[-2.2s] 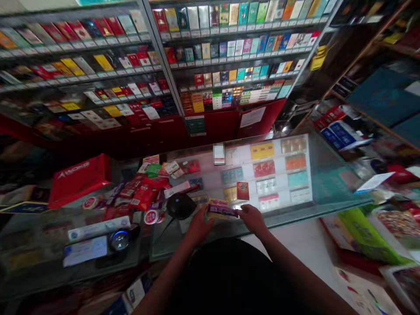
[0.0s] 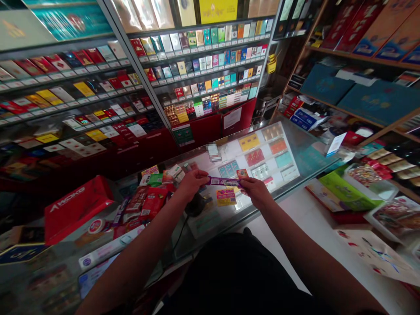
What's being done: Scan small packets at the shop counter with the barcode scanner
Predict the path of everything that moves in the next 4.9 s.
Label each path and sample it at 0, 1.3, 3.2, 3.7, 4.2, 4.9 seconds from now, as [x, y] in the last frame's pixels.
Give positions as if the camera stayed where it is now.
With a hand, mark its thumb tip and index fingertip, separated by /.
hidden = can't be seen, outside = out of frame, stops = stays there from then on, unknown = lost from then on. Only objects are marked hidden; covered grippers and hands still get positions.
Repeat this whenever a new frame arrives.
purple stick candy packet: [224, 182] [206, 183] [256, 169] [265, 173] [274, 177] [274, 177]
left hand: [212, 180]/[207, 177] [195, 181]/[194, 176] [197, 175]/[196, 174] [195, 176]/[193, 176] stops
right hand: [238, 181]/[241, 181] [220, 185]/[222, 185] [267, 178]/[269, 177] unknown

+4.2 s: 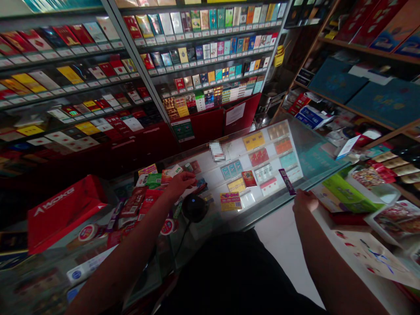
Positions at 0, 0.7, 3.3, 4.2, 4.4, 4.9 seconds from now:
small red snack packet: [249, 179] [247, 177] [205, 182] [205, 181] [207, 179] [216, 180]
left hand: [198, 180]/[194, 178] [198, 179]/[196, 178] [204, 176]/[204, 178] [201, 182]/[203, 178] [205, 180]/[204, 176] [217, 187]/[218, 179]
right hand: [295, 189]/[298, 191] [247, 184]/[253, 179] [215, 186]/[212, 184] [214, 187]/[210, 185] [216, 183]/[214, 181] [219, 179]/[222, 181]

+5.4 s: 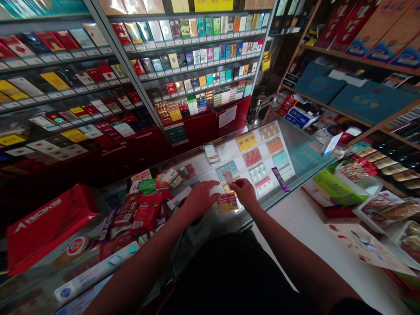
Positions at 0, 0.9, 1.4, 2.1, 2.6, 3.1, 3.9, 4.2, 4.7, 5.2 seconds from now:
small red snack packet: [228, 178] [279, 180] stops
yellow and pink packet: [227, 202] [227, 202] [228, 202] [229, 198] [227, 178] [213, 171] [201, 178] [199, 179] [194, 181] [209, 177]
left hand: [220, 194]/[221, 185] [210, 192]/[211, 185] [226, 214]/[224, 200] [226, 210]/[223, 197] [219, 180]/[220, 176] unknown
right hand: [231, 184]/[235, 184] [277, 187]/[283, 183] [247, 197]/[245, 193] [241, 200]/[238, 193] [242, 183]/[239, 175] [229, 179]/[226, 168] [216, 185]/[214, 176] [212, 188]/[210, 177] [208, 193]/[205, 181] [221, 182]/[223, 175]

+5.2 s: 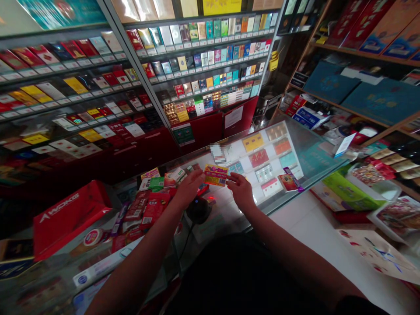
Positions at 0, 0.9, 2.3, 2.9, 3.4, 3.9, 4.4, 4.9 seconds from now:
yellow and pink packet: [216, 175] [283, 178] [286, 181] stops
white and green small box: [177, 174] [177, 174] [177, 174] [178, 173] [179, 173] [186, 173] [204, 170] [209, 167]
right hand: [227, 181]/[230, 174] [286, 183]/[293, 183] [270, 180]/[270, 180] [233, 184]/[232, 184] [227, 187]/[226, 185] [215, 183]/[214, 178] [215, 179]/[212, 169] [220, 178]/[220, 165]

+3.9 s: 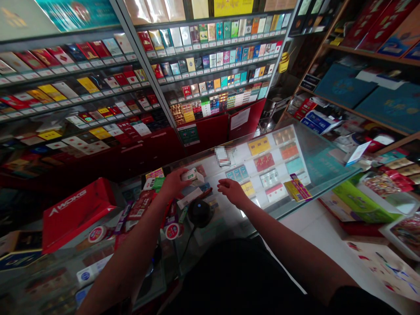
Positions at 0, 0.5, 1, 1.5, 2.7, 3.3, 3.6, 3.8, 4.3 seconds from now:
white and green small box: [190, 175] [209, 174] [213, 171] [215, 174] [215, 180] [211, 187] [209, 189] [207, 187] [206, 185]
left hand: [190, 182]/[189, 172] [204, 179]/[203, 169] [208, 170]/[201, 163] [205, 168]/[206, 164] [204, 174]/[206, 171] [202, 180]/[205, 178] [201, 181]/[203, 179] [199, 182]/[202, 179] [197, 182]/[199, 179]
right hand: [219, 188]/[218, 182] [219, 183]/[217, 173] [224, 183]/[224, 170] [226, 185]/[224, 173] [228, 187]/[227, 181] [221, 196]/[220, 187] [218, 200]/[212, 193] [215, 203]/[208, 189] [215, 202]/[209, 190]

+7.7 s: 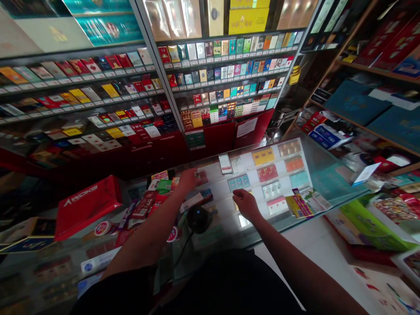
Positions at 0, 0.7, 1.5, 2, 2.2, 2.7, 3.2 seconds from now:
slim green gum pack: [196, 174] [203, 181] [212, 185] [213, 187] [214, 188] [217, 188] [219, 190]
left hand: [198, 179]/[198, 174] [200, 183]/[204, 179] [207, 183]/[204, 181] [207, 184]/[205, 182] [207, 185]/[206, 183] [206, 185]/[209, 183] [208, 188]/[211, 184]
right hand: [235, 197]/[233, 193] [217, 192]/[216, 185] [220, 193]/[220, 184] [220, 192]/[220, 185] [221, 192]/[222, 186] [225, 192]/[227, 188] [228, 191]/[228, 192]

